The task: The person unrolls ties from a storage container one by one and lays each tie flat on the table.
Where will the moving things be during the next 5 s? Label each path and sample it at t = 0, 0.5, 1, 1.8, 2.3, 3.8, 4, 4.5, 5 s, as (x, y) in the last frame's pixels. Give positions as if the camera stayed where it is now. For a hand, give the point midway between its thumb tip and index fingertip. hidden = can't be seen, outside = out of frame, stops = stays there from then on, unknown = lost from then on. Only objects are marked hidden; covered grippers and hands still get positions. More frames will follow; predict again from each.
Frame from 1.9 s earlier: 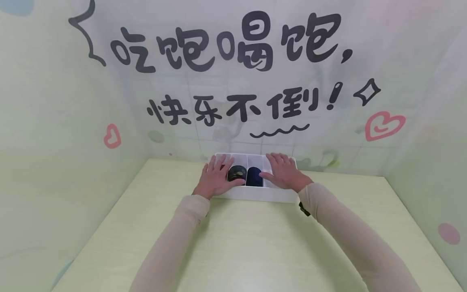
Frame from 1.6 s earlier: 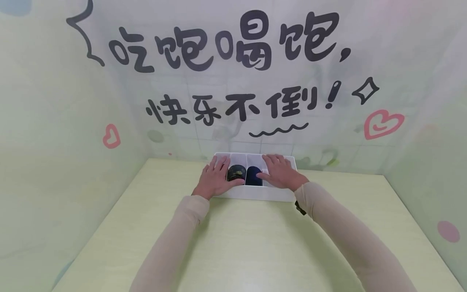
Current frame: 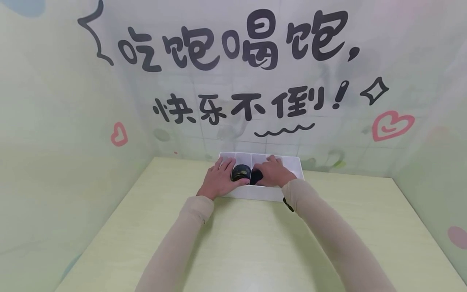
navy blue tie: (256, 176) (255, 177) (256, 178) (258, 177) (258, 174) (259, 176) (260, 181) (259, 194) (256, 204)
right hand: (248, 178) (250, 178) (252, 176) (253, 173) (253, 170) (255, 173) (256, 178) (255, 193) (253, 204)

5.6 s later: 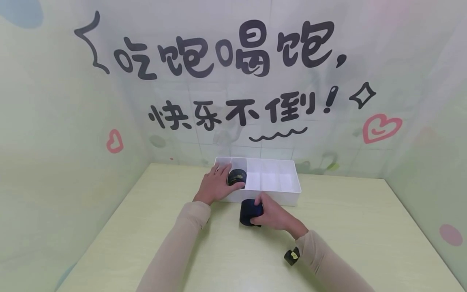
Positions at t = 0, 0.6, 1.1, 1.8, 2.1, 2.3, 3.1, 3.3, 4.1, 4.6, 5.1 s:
navy blue tie: (251, 213) (250, 218) (250, 218) (248, 219) (247, 219) (247, 219) (248, 219) (250, 220) (252, 220) (256, 219) (257, 220)

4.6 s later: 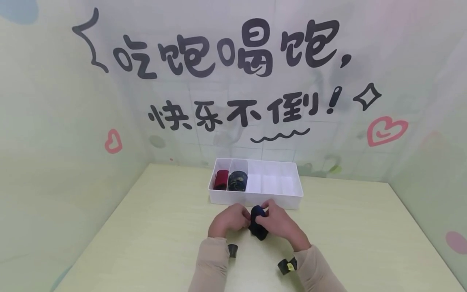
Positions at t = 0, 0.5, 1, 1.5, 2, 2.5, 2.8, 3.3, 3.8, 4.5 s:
left hand: (244, 223) (240, 228) (241, 228) (240, 227) (241, 226) (239, 226) (236, 224) (233, 223) (230, 221) (224, 220)
right hand: (254, 214) (256, 214) (260, 216) (254, 219) (254, 222) (256, 219) (257, 221) (256, 221) (260, 222) (267, 221)

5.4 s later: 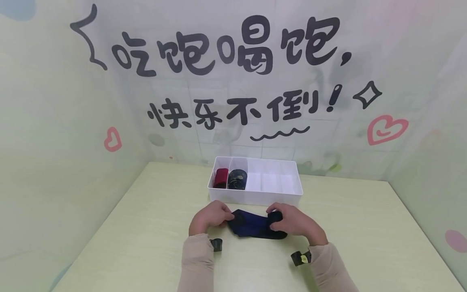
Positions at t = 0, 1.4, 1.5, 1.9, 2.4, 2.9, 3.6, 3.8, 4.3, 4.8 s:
left hand: (226, 219) (219, 216) (219, 216) (218, 216) (221, 219) (225, 225) (223, 224) (222, 221) (217, 218) (213, 215)
right hand: (263, 220) (276, 218) (276, 218) (278, 218) (279, 218) (277, 219) (281, 217) (284, 219) stops

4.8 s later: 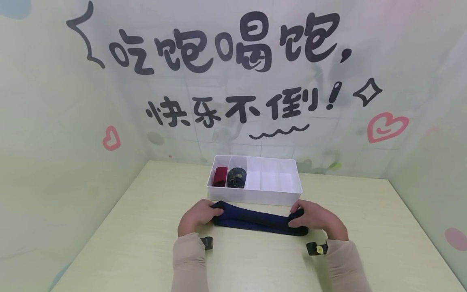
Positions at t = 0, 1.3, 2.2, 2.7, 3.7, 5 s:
left hand: (212, 213) (206, 211) (202, 204) (196, 200) (196, 205) (212, 177)
right hand: (286, 219) (297, 223) (311, 212) (321, 212) (324, 217) (284, 184)

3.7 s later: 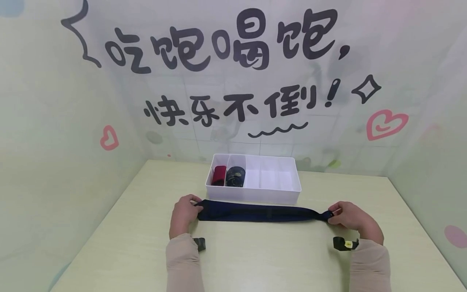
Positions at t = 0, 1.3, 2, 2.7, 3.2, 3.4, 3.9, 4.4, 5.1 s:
left hand: (194, 204) (210, 176) stops
right hand: (323, 216) (283, 182) (243, 172) (227, 175) (225, 176) (226, 176) (224, 173) (224, 170) (237, 166)

